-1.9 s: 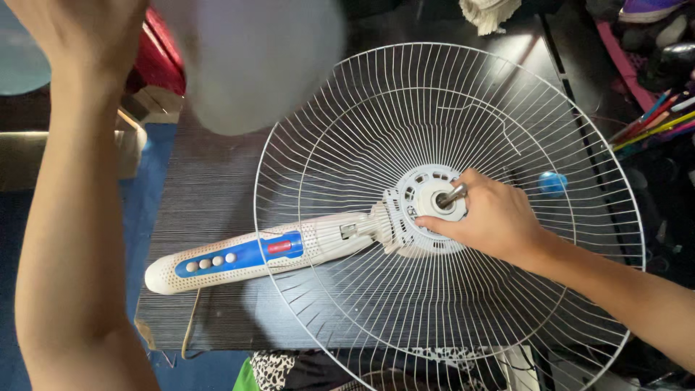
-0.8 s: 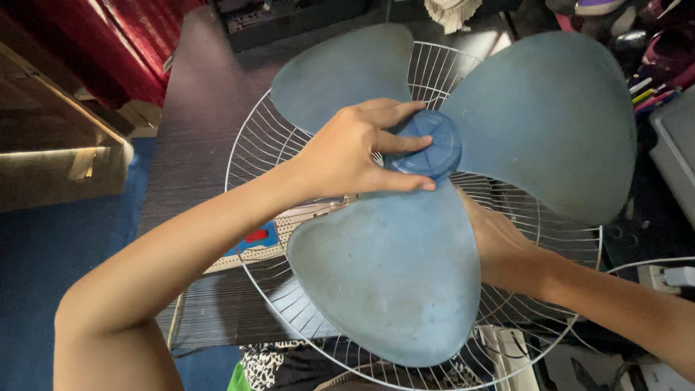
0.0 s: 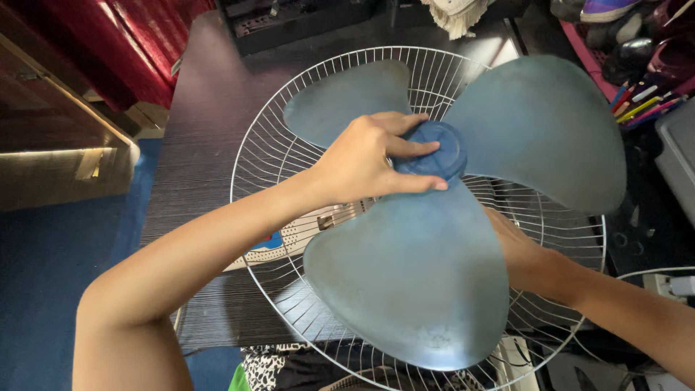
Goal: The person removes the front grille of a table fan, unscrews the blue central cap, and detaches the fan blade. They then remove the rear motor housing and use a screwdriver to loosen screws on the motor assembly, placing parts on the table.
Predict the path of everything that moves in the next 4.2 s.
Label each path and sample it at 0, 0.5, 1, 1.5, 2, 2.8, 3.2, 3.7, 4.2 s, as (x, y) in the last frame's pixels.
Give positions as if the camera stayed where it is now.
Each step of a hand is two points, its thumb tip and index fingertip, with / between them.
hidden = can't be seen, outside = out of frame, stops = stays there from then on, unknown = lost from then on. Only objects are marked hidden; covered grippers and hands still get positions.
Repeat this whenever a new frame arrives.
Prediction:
blue three-blade fan propeller: (432, 153) (440, 161) (437, 158) (428, 156) (427, 162) (432, 158) (433, 164) (426, 179) (422, 182)
left hand: (433, 193)/(433, 147) (442, 200)/(443, 153) (439, 198)/(439, 151) (431, 194)/(429, 149) (430, 200)/(427, 154) (437, 195)/(434, 150) (435, 203)/(434, 157) (429, 216)/(432, 171) (417, 217)/(428, 168)
right hand: (434, 249)/(430, 217) (438, 254)/(428, 193) (427, 253)/(432, 198) (438, 253)/(429, 200) (438, 239)/(428, 193) (444, 255)/(431, 201) (444, 250)/(430, 197) (461, 281)/(441, 229) (522, 194)/(533, 168)

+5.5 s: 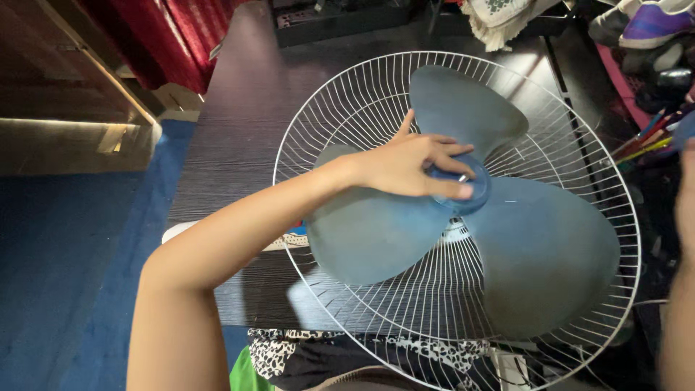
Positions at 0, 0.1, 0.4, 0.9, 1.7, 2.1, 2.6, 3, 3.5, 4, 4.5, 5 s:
blue central cap: (685, 130) (683, 125) (475, 155) (468, 160) (466, 174) (468, 177) (466, 177) (470, 172) (467, 172) (466, 170) (462, 172) (474, 159)
left hand: (457, 194)/(469, 181) (460, 188)/(469, 179) (460, 185)/(463, 178) (448, 188)/(465, 156) (446, 206)/(470, 133) (451, 215)/(467, 124) (449, 216)/(465, 124) (449, 214)/(464, 124) (448, 211)/(463, 126) (446, 212)/(463, 134) (445, 211)/(461, 140) (444, 212)/(462, 143)
right hand: (678, 142)/(682, 126) (666, 139)/(668, 123) (488, 173)/(504, 137) (477, 173)/(475, 142) (476, 185)/(464, 158) (453, 189)/(457, 157) (460, 187)/(456, 174) (461, 182)/(463, 154) (459, 187)/(461, 163) (467, 181)/(461, 156) (459, 187)/(460, 159) (486, 160)/(479, 139)

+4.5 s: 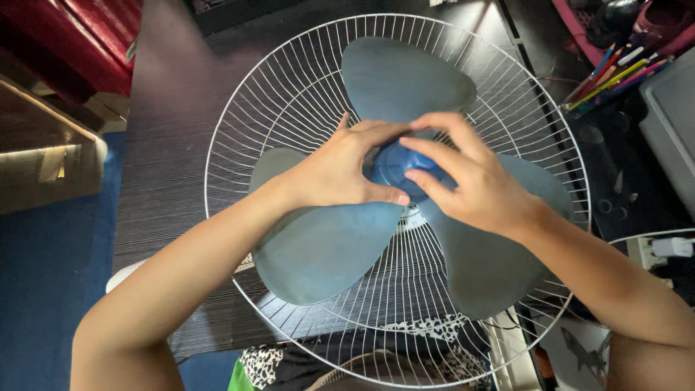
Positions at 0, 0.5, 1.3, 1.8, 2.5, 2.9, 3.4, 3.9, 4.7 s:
blue central cap: (412, 164) (423, 147) (413, 166) stops
right hand: (412, 180)/(408, 151) (435, 146)/(424, 125) (408, 173)/(403, 157) (415, 176)/(400, 145) (408, 177)/(397, 146) (415, 175)/(414, 143) (414, 177)/(403, 140) (419, 186)/(421, 117) (435, 158)/(440, 103)

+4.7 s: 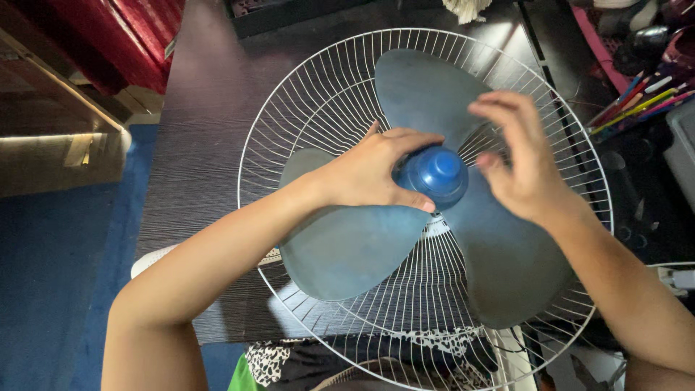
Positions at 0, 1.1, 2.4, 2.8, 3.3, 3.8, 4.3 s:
blue central cap: (442, 169) (439, 172) (434, 174) (435, 174) (431, 170) (442, 175) (433, 181)
white table fan body with rear wire grille: (426, 207) (426, 207) (426, 207) (426, 207) (425, 201) (435, 210) (425, 223)
right hand: (463, 164)/(474, 110) (447, 192)/(454, 138) (428, 194)/(434, 156) (433, 191)/(436, 157) (427, 188)/(430, 155) (443, 180)/(435, 150) (436, 185)/(432, 160)

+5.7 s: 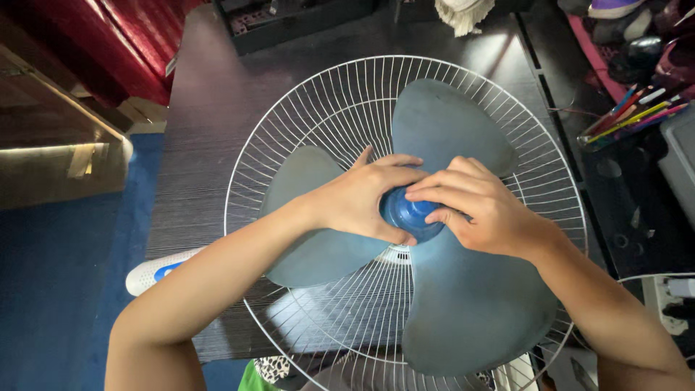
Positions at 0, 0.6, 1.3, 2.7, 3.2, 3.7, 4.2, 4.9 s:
blue central cap: (421, 209) (421, 209) (417, 206) (424, 206) (425, 207) (425, 208) (452, 327) (438, 351)
right hand: (430, 217)/(414, 200) (429, 217)/(414, 200) (425, 224)/(418, 193) (447, 193)/(446, 188) (449, 193)/(447, 191) (445, 197)/(444, 185) (412, 213)/(418, 192) (458, 371)/(404, 334)

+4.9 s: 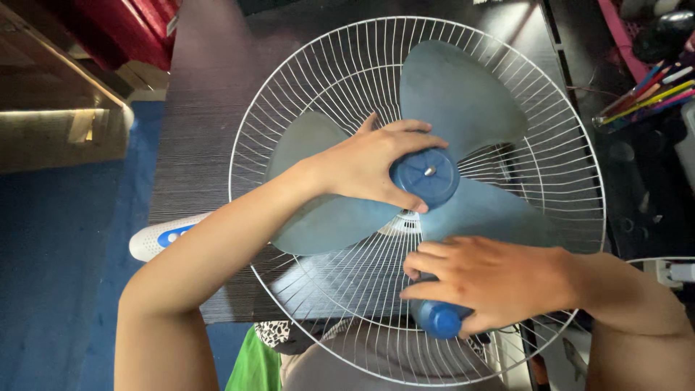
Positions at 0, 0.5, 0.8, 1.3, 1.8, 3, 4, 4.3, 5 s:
blue three-blade fan propeller: (424, 178) (429, 171) (430, 172) (441, 165) outside (239, 87) (238, 79) stops
blue central cap: (440, 317) (445, 200) (441, 193) (502, 193) outside (568, 188) (567, 173) stops
white table fan body with rear wire grille: (413, 201) (415, 204) (406, 202) (404, 204) (406, 189) (406, 189) (404, 180) stops
left hand: (417, 217)/(442, 145) (418, 208)/(447, 141) (419, 207)/(443, 139) (436, 201)/(461, 116) outside (249, 88)/(221, 52) (383, 219)/(412, 136) (382, 219)/(414, 143) (381, 214)/(411, 150)
right hand: (459, 336)/(407, 300) (451, 233)/(440, 179) (438, 226)/(440, 169) (489, 223)/(521, 157) outside (565, 192)/(587, 178) (404, 202)/(406, 146) (422, 198)/(401, 163) (431, 185)/(414, 140)

